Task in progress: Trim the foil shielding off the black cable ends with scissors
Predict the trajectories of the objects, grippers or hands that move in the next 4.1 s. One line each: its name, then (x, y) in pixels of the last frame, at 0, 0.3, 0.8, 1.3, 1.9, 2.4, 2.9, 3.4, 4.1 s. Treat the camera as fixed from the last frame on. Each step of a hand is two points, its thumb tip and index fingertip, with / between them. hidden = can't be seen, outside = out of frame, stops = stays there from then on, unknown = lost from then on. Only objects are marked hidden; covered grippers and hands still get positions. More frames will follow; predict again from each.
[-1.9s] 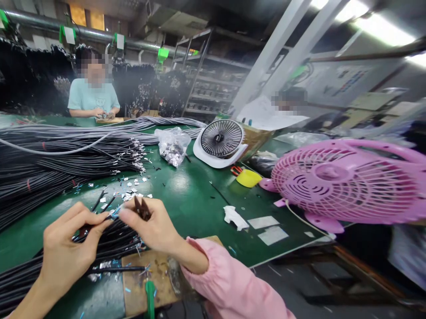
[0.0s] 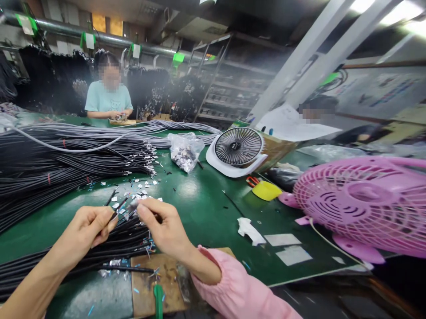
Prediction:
black thread-snip scissors: (156, 215) (148, 217) (147, 219) (149, 219) (169, 185) (160, 213) (161, 217) (150, 221) (155, 212)
black cable: (111, 217) (118, 220) (120, 218) (117, 220) (115, 216) (113, 221) (114, 217) (113, 216) (117, 220)
left hand: (122, 206)/(103, 239) (124, 214)/(120, 238) (124, 216)/(118, 235) (122, 214)/(116, 237) (120, 215)/(115, 231) (122, 215)/(121, 229) (119, 212)/(118, 225) (122, 214)/(125, 211) (124, 218)/(133, 201)
right hand: (135, 206)/(132, 220) (128, 216)/(136, 224) (136, 210)/(139, 221) (122, 214)/(135, 224) (150, 180)/(155, 199) (136, 209)/(134, 217) (136, 210)/(135, 212) (132, 214)/(128, 222) (132, 210)/(142, 225)

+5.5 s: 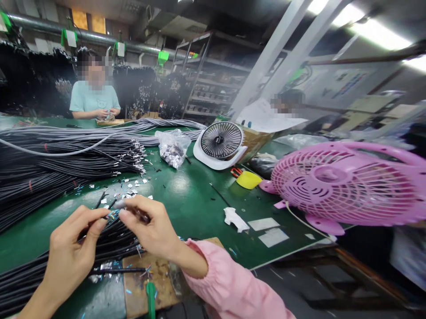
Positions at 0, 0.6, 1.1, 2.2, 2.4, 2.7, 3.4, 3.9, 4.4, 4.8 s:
black thread-snip scissors: (140, 214) (140, 222) (142, 220) (135, 222) (136, 206) (141, 212) (150, 218) (141, 218) (138, 223) (148, 198)
black cable: (99, 222) (97, 224) (98, 221) (101, 230) (105, 225) (108, 225) (103, 222) (106, 224) (98, 212) hidden
left hand: (104, 217)/(111, 217) (102, 219)/(109, 216) (103, 218)/(106, 212) (111, 224)/(110, 244) (116, 222)/(114, 234) (114, 223)/(112, 238) (115, 220)/(111, 229) (122, 221)/(113, 229) (108, 207)/(112, 201) (91, 217)/(87, 222)
right hand: (118, 215)/(113, 211) (118, 210)/(113, 226) (120, 211)/(119, 230) (108, 221)/(123, 231) (109, 220)/(122, 231) (136, 201)/(135, 212) (124, 214)/(121, 216) (123, 220)/(128, 237) (125, 218)/(121, 232) (131, 199)/(127, 191)

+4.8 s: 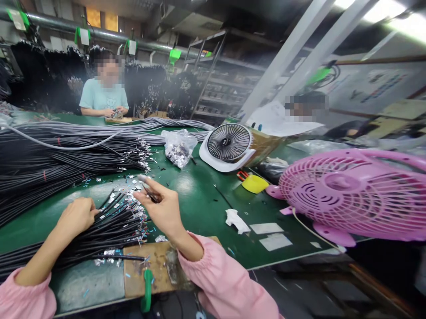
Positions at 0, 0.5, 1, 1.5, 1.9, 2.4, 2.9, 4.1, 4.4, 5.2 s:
black thread-snip scissors: (151, 192) (146, 202) (149, 196) (149, 200) (145, 210) (146, 211) (146, 214) (146, 203) (148, 207) (147, 201)
black cable: (97, 213) (113, 203) (110, 214) (108, 201) (111, 204) (111, 205) (111, 206) (112, 208) (111, 209) (112, 216)
left hand: (97, 207)/(93, 211) (119, 201)/(121, 203) (115, 203)/(119, 212) (119, 202)/(116, 208) (121, 205)/(116, 211) (120, 201)/(115, 221) (121, 204)/(119, 216) (122, 205)/(120, 214) (121, 207)/(119, 213) (111, 213)/(123, 218)
right hand: (135, 191)/(131, 185) (129, 197)/(128, 204) (125, 201)/(131, 208) (132, 199)/(125, 193) (124, 201)/(119, 211) (127, 202)/(120, 207) (130, 207)/(123, 213) (141, 201)/(132, 203) (128, 205)/(135, 219) (124, 204)/(137, 217)

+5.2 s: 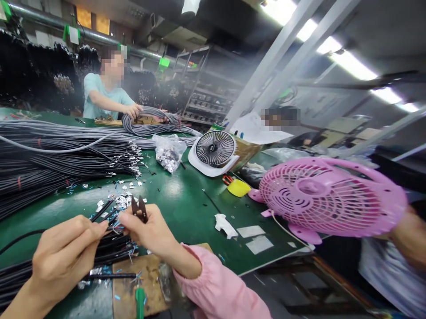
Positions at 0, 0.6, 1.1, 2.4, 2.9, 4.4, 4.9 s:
black thread-snip scissors: (139, 211) (138, 224) (139, 227) (137, 221) (139, 224) (140, 222) (143, 212)
black cable: (100, 230) (90, 226) (92, 227) (101, 228) (103, 229) (104, 227) (104, 223)
left hand: (98, 227)/(112, 233) (83, 228)/(95, 225) (88, 229)/(98, 225) (112, 225)/(111, 234) (112, 223)/(106, 238) (109, 224)/(101, 240) (111, 223)/(102, 236)
right hand: (114, 215)/(128, 230) (118, 219)/(108, 215) (112, 219)/(111, 245) (114, 220)/(120, 230) (121, 218)/(119, 230) (121, 217)/(120, 231) (120, 218)/(127, 223)

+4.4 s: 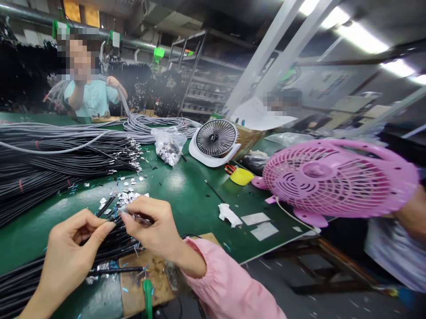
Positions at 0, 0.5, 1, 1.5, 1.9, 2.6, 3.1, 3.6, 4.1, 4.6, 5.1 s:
black thread-snip scissors: (142, 218) (144, 208) (143, 204) (126, 247) (141, 209) (137, 219) (138, 214) (139, 224) (140, 223) (141, 223) (139, 220)
black cable: (106, 225) (106, 221) (107, 220) (102, 222) (104, 222) (109, 225) (93, 224) (94, 225) (95, 226) (97, 221) (101, 225)
left hand: (112, 222)/(104, 238) (113, 220)/(106, 234) (120, 222)/(114, 229) (108, 218)/(112, 218) (111, 220)/(111, 231) (117, 223)/(118, 235) (99, 222)/(98, 231) (102, 224)/(97, 234) (102, 225)/(99, 232) (108, 215)/(103, 237) (108, 223)/(109, 229)
right hand: (123, 214)/(122, 228) (122, 215)/(129, 219) (121, 213)/(123, 218) (115, 232)/(114, 242) (118, 218)/(127, 231) (122, 217)/(124, 226) (117, 212)/(110, 208) (109, 226)/(104, 231) (112, 220)/(109, 234) (117, 215)/(117, 234) (117, 218)/(123, 232)

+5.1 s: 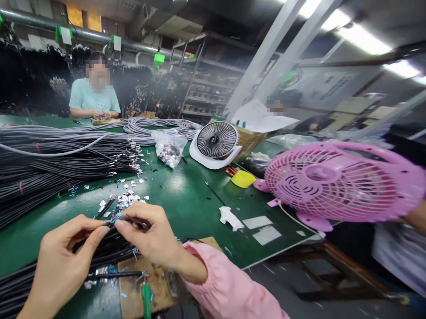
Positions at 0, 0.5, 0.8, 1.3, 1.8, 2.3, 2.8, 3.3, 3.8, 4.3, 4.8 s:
black thread-snip scissors: (138, 223) (139, 217) (140, 219) (135, 228) (144, 219) (132, 231) (138, 219) (138, 223) (135, 229) (148, 210) (145, 221)
black cable: (100, 228) (102, 229) (103, 227) (103, 225) (104, 223) (98, 233) (102, 230) (102, 230) (105, 231) (103, 230) (108, 231)
left hand: (107, 227)/(108, 232) (109, 228)/(109, 239) (110, 227)/(110, 242) (111, 225)/(108, 242) (111, 222)/(112, 238) (107, 222)/(108, 232) (108, 226)/(109, 233) (110, 225)/(114, 234) (113, 226)/(112, 239) (113, 227)/(110, 239) (116, 227)/(111, 248)
right hand: (116, 221)/(122, 235) (112, 227)/(109, 217) (110, 227)/(110, 208) (113, 233)/(108, 208) (118, 218)/(115, 206) (128, 226)/(117, 220) (116, 218)/(118, 228) (119, 223)/(125, 233) (120, 225)/(123, 238) (120, 211)/(131, 228) (121, 221)/(125, 235)

